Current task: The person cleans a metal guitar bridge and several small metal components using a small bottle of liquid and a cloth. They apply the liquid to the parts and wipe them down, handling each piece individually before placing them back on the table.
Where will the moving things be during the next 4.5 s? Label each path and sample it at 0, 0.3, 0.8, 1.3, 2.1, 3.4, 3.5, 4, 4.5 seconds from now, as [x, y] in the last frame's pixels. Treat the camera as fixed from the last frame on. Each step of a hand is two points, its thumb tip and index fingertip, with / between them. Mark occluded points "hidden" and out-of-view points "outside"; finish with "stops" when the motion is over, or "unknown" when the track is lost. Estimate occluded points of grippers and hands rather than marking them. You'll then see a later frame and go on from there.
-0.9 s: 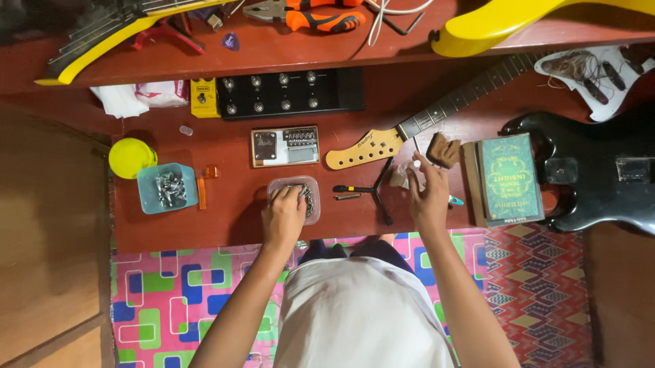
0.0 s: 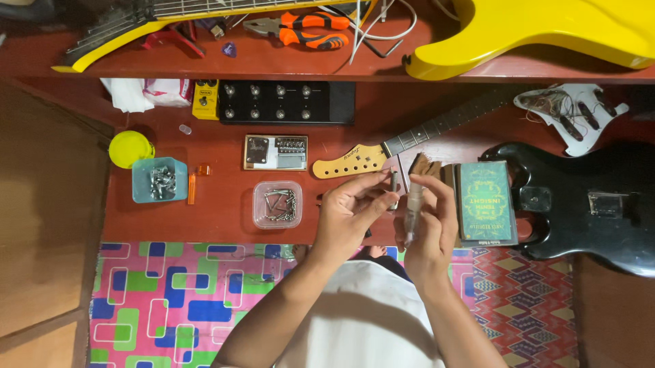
small clear bottle with white top: [413, 199] [417, 206] [418, 211] [443, 174] [389, 177] stops
small white-handled brush: [410, 231] [416, 236] [416, 236] [403, 203] [397, 202] [393, 209] [392, 207] [392, 209] [370, 225]
small cylindrical metal part: [394, 188] [403, 191] [399, 196] [376, 194] [354, 198] [362, 200] [360, 200] [359, 192] [347, 190]
left hand: [398, 198]/[393, 176] [410, 204]/[402, 179] [413, 210]/[395, 186] [394, 204]/[378, 189] [362, 206]/[352, 199] [381, 211]/[374, 203] [374, 208]/[374, 199] [363, 199]/[365, 187] [344, 193]/[345, 186]
right hand: [425, 212]/[416, 181] [426, 216]/[413, 191] [426, 224]/[411, 195] [434, 179]/[438, 155] [380, 185]/[392, 167] [419, 232]/[409, 218] [420, 231]/[409, 217] [426, 230]/[409, 206] [401, 247]/[388, 228]

